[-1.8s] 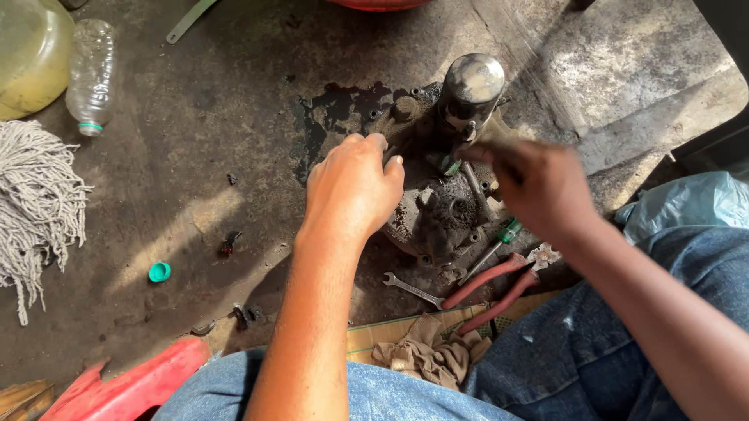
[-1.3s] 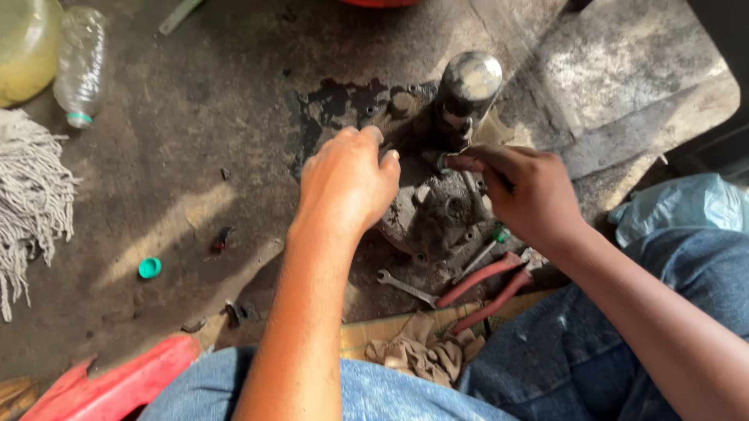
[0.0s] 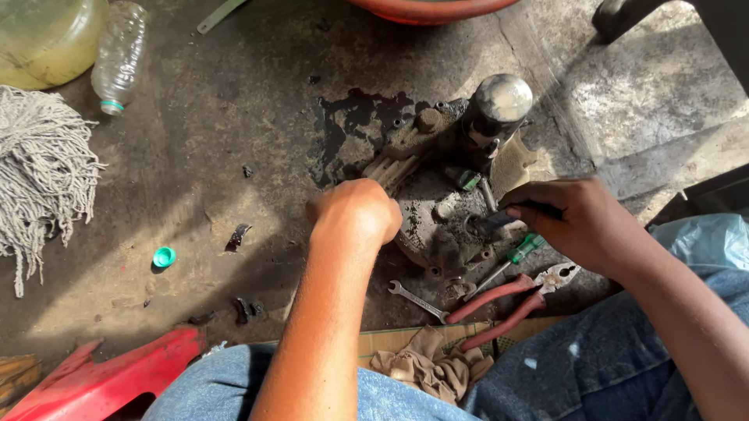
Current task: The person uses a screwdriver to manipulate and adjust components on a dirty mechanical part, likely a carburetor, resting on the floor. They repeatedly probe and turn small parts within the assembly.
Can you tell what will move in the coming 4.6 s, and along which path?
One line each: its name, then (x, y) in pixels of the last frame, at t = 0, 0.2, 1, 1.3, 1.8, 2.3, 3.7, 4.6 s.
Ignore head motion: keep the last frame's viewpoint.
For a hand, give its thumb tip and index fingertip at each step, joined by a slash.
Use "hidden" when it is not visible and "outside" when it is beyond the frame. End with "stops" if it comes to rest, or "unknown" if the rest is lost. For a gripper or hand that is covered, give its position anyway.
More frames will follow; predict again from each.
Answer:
flat dark metal scraper blade: (501, 219) (500, 222) (495, 206) (485, 213) (473, 210) (489, 188) (486, 199) (498, 178)
left hand: (379, 215)/(363, 218) (373, 224)/(361, 223) (387, 188)/(357, 202) (388, 185)/(358, 200) (400, 188)/(372, 192) (483, 197)/(485, 185) (404, 145)/(396, 148) (398, 139)/(390, 143)
right hand: (516, 212)/(507, 202) (511, 217)/(504, 215) (507, 196)/(499, 200) (494, 205)/(490, 206) (484, 202)/(483, 197) (499, 192)/(503, 176) (483, 203)/(481, 193) (509, 175)/(498, 172)

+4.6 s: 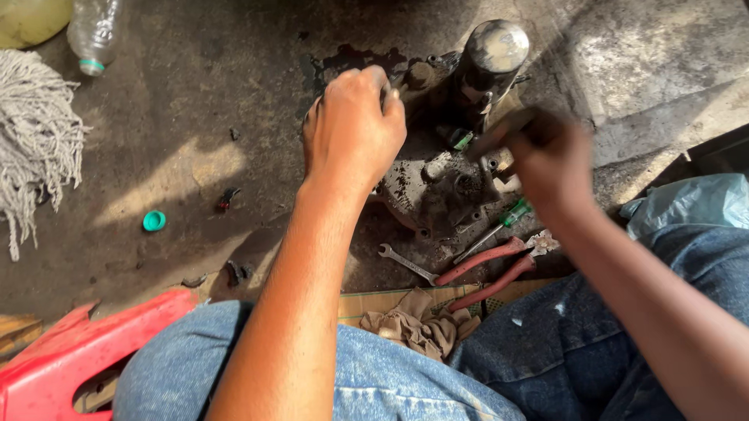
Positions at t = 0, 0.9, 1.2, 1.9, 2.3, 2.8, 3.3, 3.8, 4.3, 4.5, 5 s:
flat dark metal scraper blade: (494, 138) (459, 177) (461, 193) (431, 233) (407, 263) (412, 254) (398, 267) (484, 154) (471, 179) (469, 183) (487, 215)
left hand: (389, 92)/(381, 98) (387, 92)/(382, 102) (386, 90)/(378, 103) (392, 85)/(382, 95) (391, 74)/(380, 85) (389, 73)/(381, 82) (394, 76)/(384, 87) (397, 84)/(391, 98) (397, 87)/(390, 103) (398, 86)/(390, 98) (397, 81)/(391, 88)
right hand: (505, 135)/(494, 132) (467, 182)/(450, 169) (464, 195)/(453, 185) (448, 270)/(454, 253) (438, 305)/(432, 292) (437, 295)/(437, 287) (425, 316)/(425, 303) (499, 140)/(504, 134) (479, 172)/(484, 148) (474, 179)/(475, 167) (483, 221)/(498, 222)

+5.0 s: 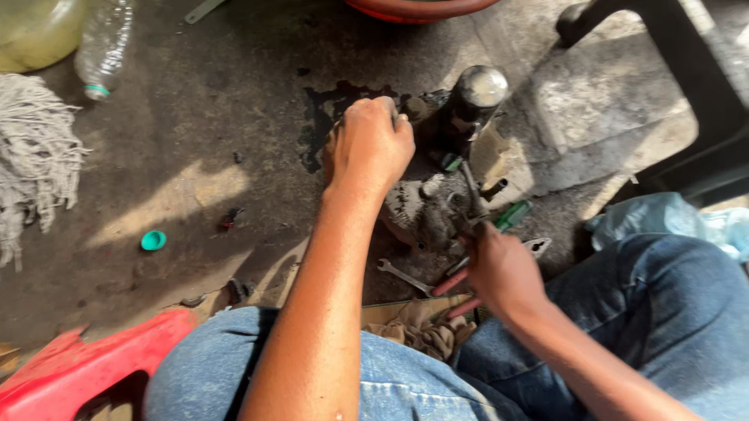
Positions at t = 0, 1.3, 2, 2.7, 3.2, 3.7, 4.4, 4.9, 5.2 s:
flat dark metal scraper blade: (473, 234) (465, 236) (479, 210) (469, 219) (464, 226) (476, 224) (472, 237) (468, 230) (471, 230)
left hand: (401, 117)/(394, 123) (401, 115)/(392, 125) (405, 116)/(396, 130) (406, 117)/(398, 126) (404, 117)/(398, 129) (402, 121)/(395, 131) (402, 124)/(395, 135) (404, 128)/(401, 136) (405, 128)/(401, 138)
right hand: (470, 238)/(482, 240) (471, 233)/(469, 234) (473, 226)/(471, 233) (474, 225)/(474, 231) (467, 224)/(466, 237) (480, 222)/(485, 235) (475, 233)/(473, 239) (477, 229)/(464, 238) (477, 229)/(473, 244)

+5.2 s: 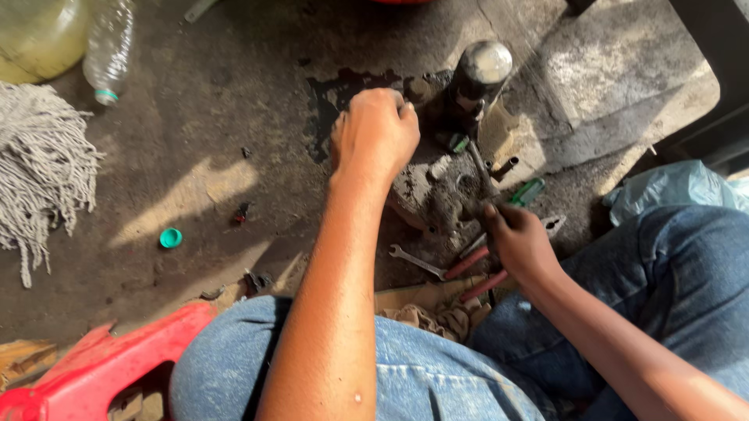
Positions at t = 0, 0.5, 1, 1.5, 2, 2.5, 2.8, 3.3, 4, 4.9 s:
flat dark metal scraper blade: (481, 210) (476, 201) (471, 202) (467, 211) (466, 208) (460, 209) (458, 208) (451, 202) stops
left hand: (406, 110)/(404, 121) (407, 110)/(403, 124) (408, 110)/(401, 119) (409, 113)/(402, 123) (412, 117)/(401, 138) (410, 113)/(401, 134) (409, 115)/(399, 132) (410, 113)/(401, 130) (413, 116)/(405, 134) (410, 113)/(400, 127)
right hand: (487, 208)/(484, 225) (481, 200)/(484, 209) (474, 201)/(479, 203) (475, 217)/(485, 222) (471, 227)/(463, 214) (472, 229)/(459, 209) (468, 230)/(457, 211) (467, 225)/(458, 205) (472, 220)/(453, 191) (466, 222)/(450, 194)

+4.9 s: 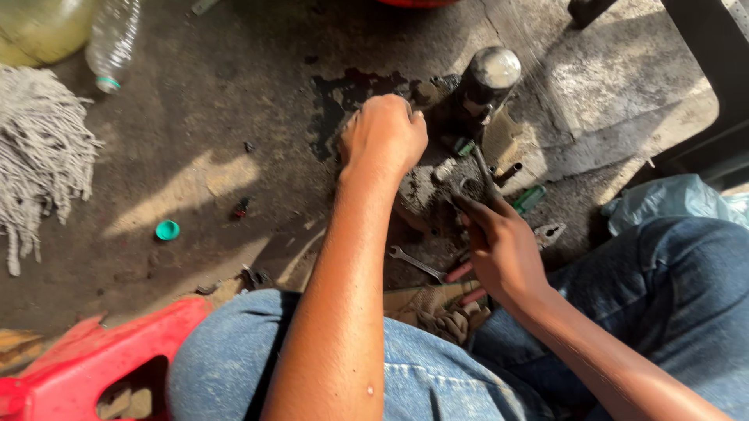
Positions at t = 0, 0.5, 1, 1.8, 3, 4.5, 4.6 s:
left hand: (418, 115)/(407, 128) (412, 117)/(404, 131) (416, 119)/(406, 124) (428, 126)/(417, 122) (423, 123)/(409, 124) (411, 122)/(401, 126) (411, 123)/(400, 128)
right hand: (470, 226)/(454, 197) (476, 231)/(456, 202) (475, 239)/(454, 202) (468, 249)/(453, 221) (466, 228)/(455, 207) (464, 239)/(456, 204) (463, 240)/(461, 203)

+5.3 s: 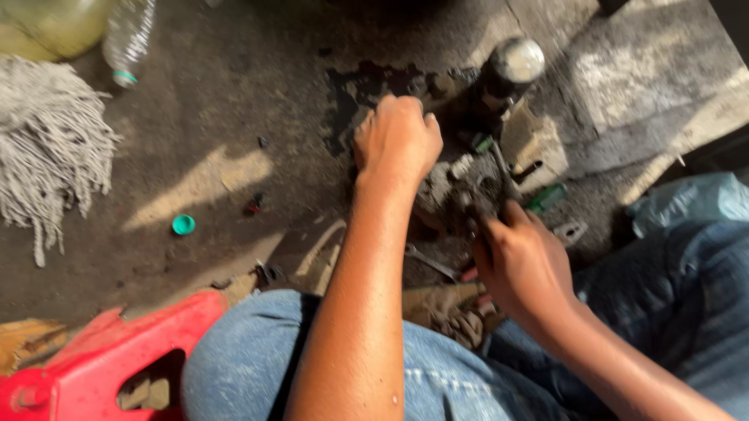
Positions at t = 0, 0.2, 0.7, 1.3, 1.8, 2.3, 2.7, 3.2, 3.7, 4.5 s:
flat dark metal scraper blade: (473, 214) (474, 202) (467, 194) (469, 211) (469, 207) (469, 201) (475, 216) (470, 192) (475, 203) (467, 208)
left hand: (429, 118)/(416, 123) (431, 118)/(418, 119) (430, 109)/(417, 114) (429, 106)/(416, 109) (429, 110)/(416, 112) (434, 109)/(420, 110) (428, 103)/(419, 109) (425, 123)/(418, 106) (415, 143)/(412, 126) (422, 135)/(411, 139)
right hand: (477, 237)/(473, 217) (476, 234)/(478, 224) (479, 228)/(479, 225) (482, 241)/(471, 219) (483, 243)/(470, 214) (488, 245)/(468, 213) (483, 251)/(472, 222) (497, 228)/(474, 201) (490, 244)/(477, 212) (486, 250)/(470, 223)

